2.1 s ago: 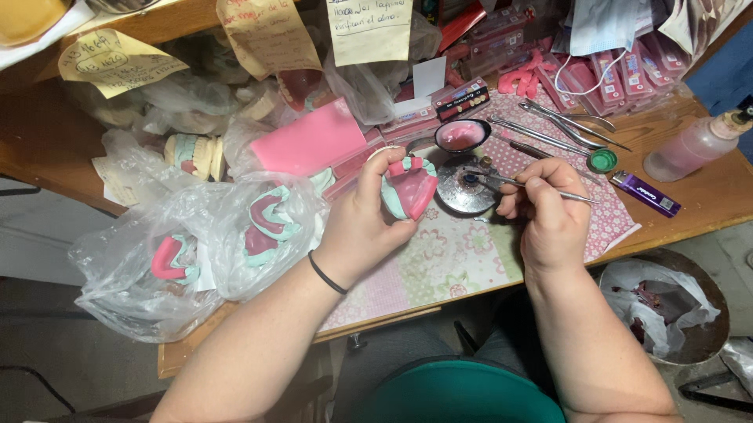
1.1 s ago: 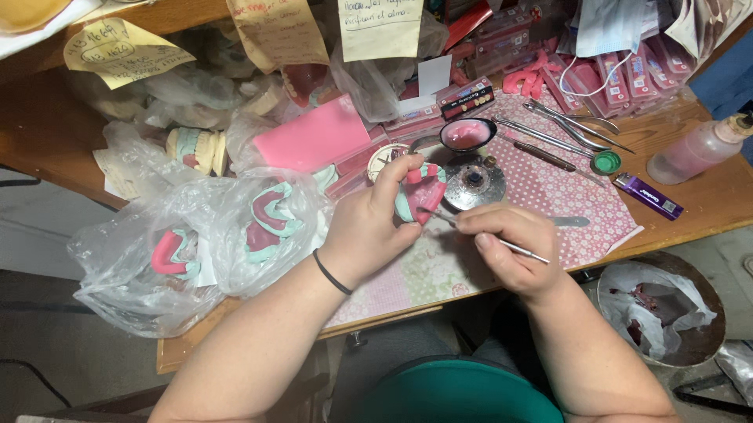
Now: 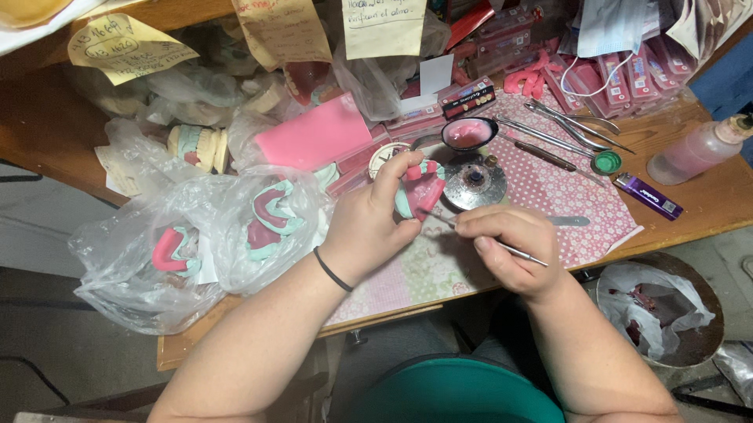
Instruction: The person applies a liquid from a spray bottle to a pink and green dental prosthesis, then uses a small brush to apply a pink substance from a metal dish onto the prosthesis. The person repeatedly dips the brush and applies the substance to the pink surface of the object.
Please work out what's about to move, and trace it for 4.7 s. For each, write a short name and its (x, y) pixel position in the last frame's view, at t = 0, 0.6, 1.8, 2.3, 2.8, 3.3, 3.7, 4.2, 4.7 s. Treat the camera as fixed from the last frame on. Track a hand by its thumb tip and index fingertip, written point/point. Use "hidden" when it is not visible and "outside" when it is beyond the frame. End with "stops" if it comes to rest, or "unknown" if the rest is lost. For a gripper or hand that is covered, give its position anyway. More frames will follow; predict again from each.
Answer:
double-ended metal wax spatula: (485, 236) (483, 240) (535, 160) (525, 194) (488, 216) (532, 162) (536, 179) (482, 219) (484, 221)
right hand: (478, 240)/(459, 233) (481, 243)/(461, 237) (537, 151)/(527, 150) (515, 188)/(502, 184) (479, 219)/(470, 213) (537, 156)/(523, 155) (540, 171)/(522, 165) (474, 223)/(465, 218) (481, 223)/(472, 218)

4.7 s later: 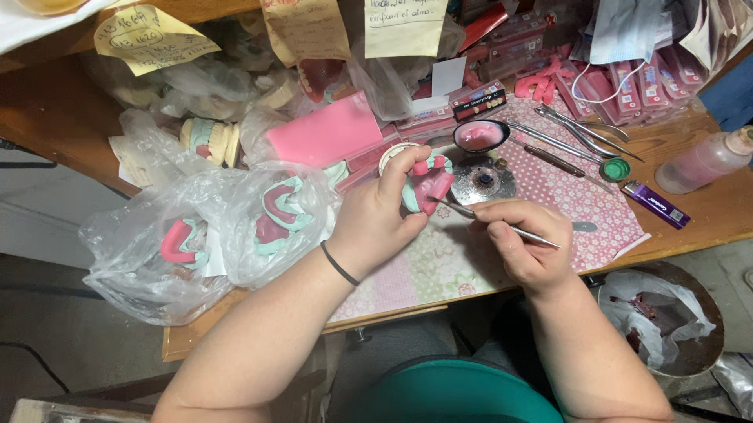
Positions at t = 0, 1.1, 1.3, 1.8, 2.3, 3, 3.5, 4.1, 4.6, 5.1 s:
double-ended metal wax spatula: (493, 222) (512, 213) (501, 216) (500, 212) (547, 205) (578, 177) (579, 198) (564, 177) stops
flat-handled steel scalpel: (579, 226) (579, 226) (579, 226) (579, 226) (579, 226) (579, 226) (579, 226) (542, 230) (518, 215) (487, 198)
left hand: (416, 216)/(421, 153) (417, 216)/(419, 154) (417, 217)/(420, 155) (417, 217)/(420, 152) (415, 215)/(415, 149) (434, 210)/(407, 135) (443, 217)/(409, 151) (446, 214)/(420, 146) (448, 214)/(420, 143) (453, 224)/(437, 151)
right hand: (491, 224)/(481, 219) (497, 212)/(486, 204) (492, 217)/(481, 213) (487, 216)/(480, 208) (533, 206)/(516, 191) (562, 175)/(554, 166) (569, 198)/(556, 190) (552, 237)/(532, 224) (531, 229)/(514, 220) (459, 225)/(505, 212)

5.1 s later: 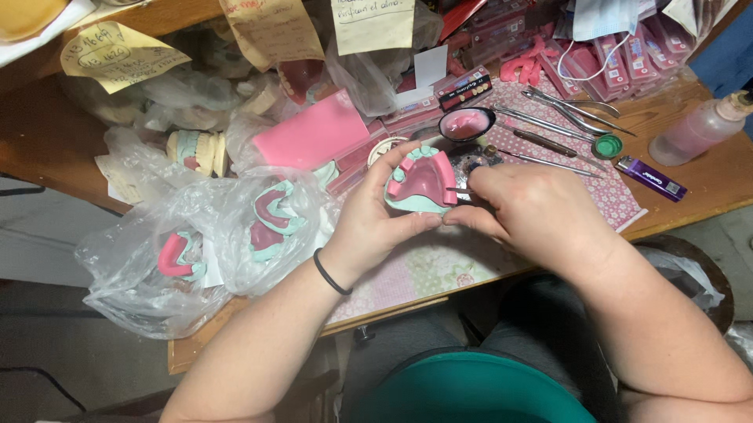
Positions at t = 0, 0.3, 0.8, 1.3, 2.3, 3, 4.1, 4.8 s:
pink and green dental model: (420, 181) (421, 182) (422, 183) (422, 184) (420, 180) (407, 169) (429, 186) (430, 215)
left hand: (440, 219)/(418, 146) (444, 224)/(420, 150) (444, 224)/(418, 151) (443, 224)/(419, 158) (440, 221)/(413, 152) (432, 205)/(397, 147) (435, 227)/(405, 157) (448, 261)/(437, 168)
right hand: (448, 219)/(493, 203) (448, 219)/(494, 203) (449, 220)/(494, 205) (449, 218)/(489, 211) (451, 206)/(481, 217) (508, 112)/(543, 123) (448, 199)/(446, 203) (459, 190)/(455, 184)

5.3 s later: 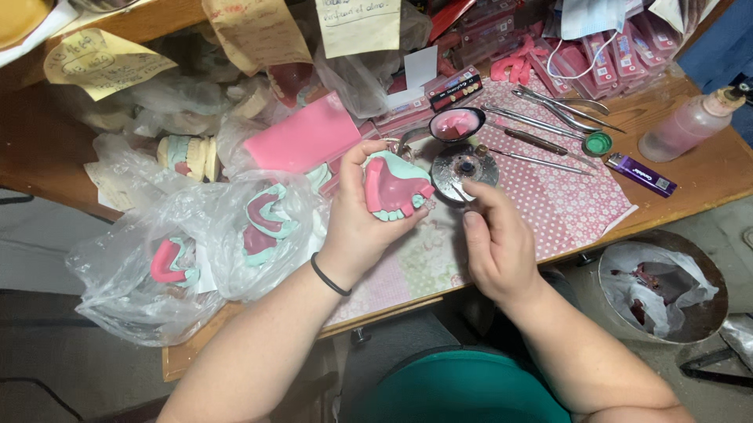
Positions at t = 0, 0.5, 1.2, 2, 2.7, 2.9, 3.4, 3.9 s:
flat-handled steel scalpel: (465, 194) (453, 205) (448, 204) (448, 205) (446, 204) (447, 203) (448, 204) (443, 208)
right hand: (476, 210)/(467, 179) (461, 217)/(461, 207) (459, 214)/(455, 206) (456, 212)/(451, 206) (454, 212)/(450, 205) (453, 211)/(449, 206) (456, 213)/(453, 205) (451, 219)/(450, 214)

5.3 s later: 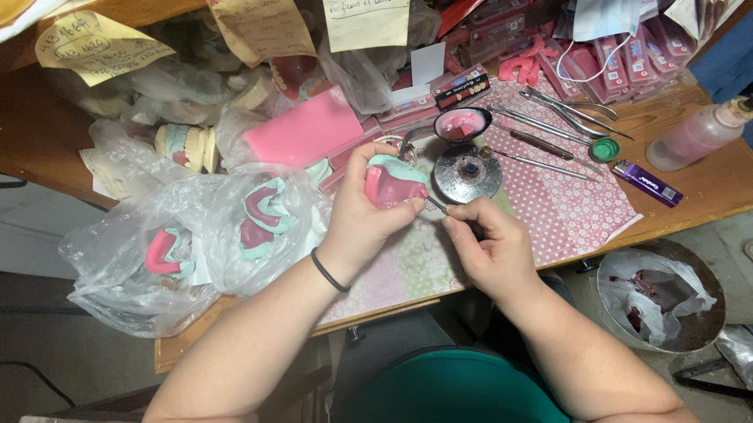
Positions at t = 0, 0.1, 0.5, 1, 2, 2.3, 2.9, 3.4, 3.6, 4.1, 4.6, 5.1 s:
pink and green dental model: (395, 183) (395, 183) (396, 183) (396, 183) (397, 187) (394, 182) (391, 177) (408, 184) (420, 186) (421, 201) (420, 205) (428, 197)
flat-handled steel scalpel: (442, 207) (443, 207) (443, 207) (442, 208) (457, 207) (474, 208) (503, 210) (524, 211) (547, 202) stops
left hand: (419, 203)/(393, 152) (419, 203)/(392, 151) (420, 203)/(393, 152) (420, 204)/(394, 154) (421, 208)/(395, 156) (418, 202)/(389, 149) (418, 206)/(386, 149) (426, 223)/(404, 143) (429, 237)/(413, 139) (428, 243)/(430, 155) (423, 241)/(423, 152) (428, 239)/(425, 149)
right hand: (449, 216)/(447, 210) (449, 216)/(447, 209) (448, 218)/(447, 213) (446, 217)/(446, 211) (466, 216)/(461, 209) (518, 165)/(517, 147) (525, 145)/(493, 93) (541, 207)/(527, 197) (476, 224)/(475, 197) (445, 233)/(443, 221) (440, 237)/(438, 225) (449, 231)/(449, 196)

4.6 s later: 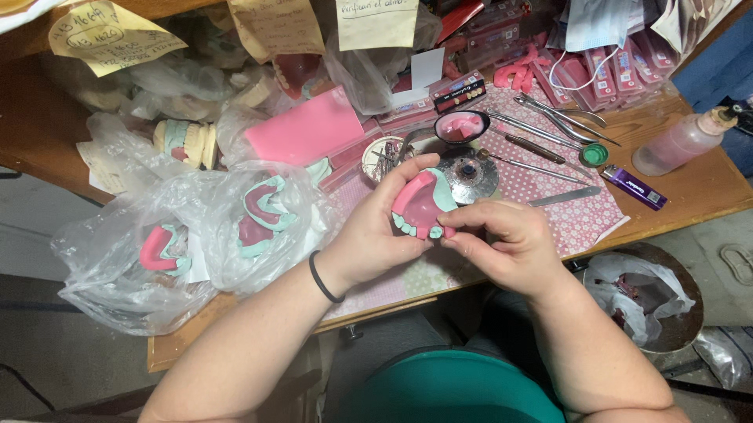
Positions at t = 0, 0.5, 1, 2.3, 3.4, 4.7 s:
pink and green dental model: (424, 204) (431, 197) (432, 201) (421, 193) (415, 185) (410, 196)
double-ended metal wax spatula: (538, 169) (538, 169) (538, 169) (544, 167) (561, 172) (535, 171)
left hand: (425, 239)/(427, 153) (430, 239)/(429, 150) (430, 238)/(431, 159) (432, 233)/(430, 151) (427, 216)/(427, 149) (428, 222)/(421, 162)
right hand: (443, 236)/(441, 224) (450, 230)/(451, 197) (450, 230)/(458, 198) (551, 177)/(557, 176) (535, 178)/(534, 158) (526, 174)/(516, 171)

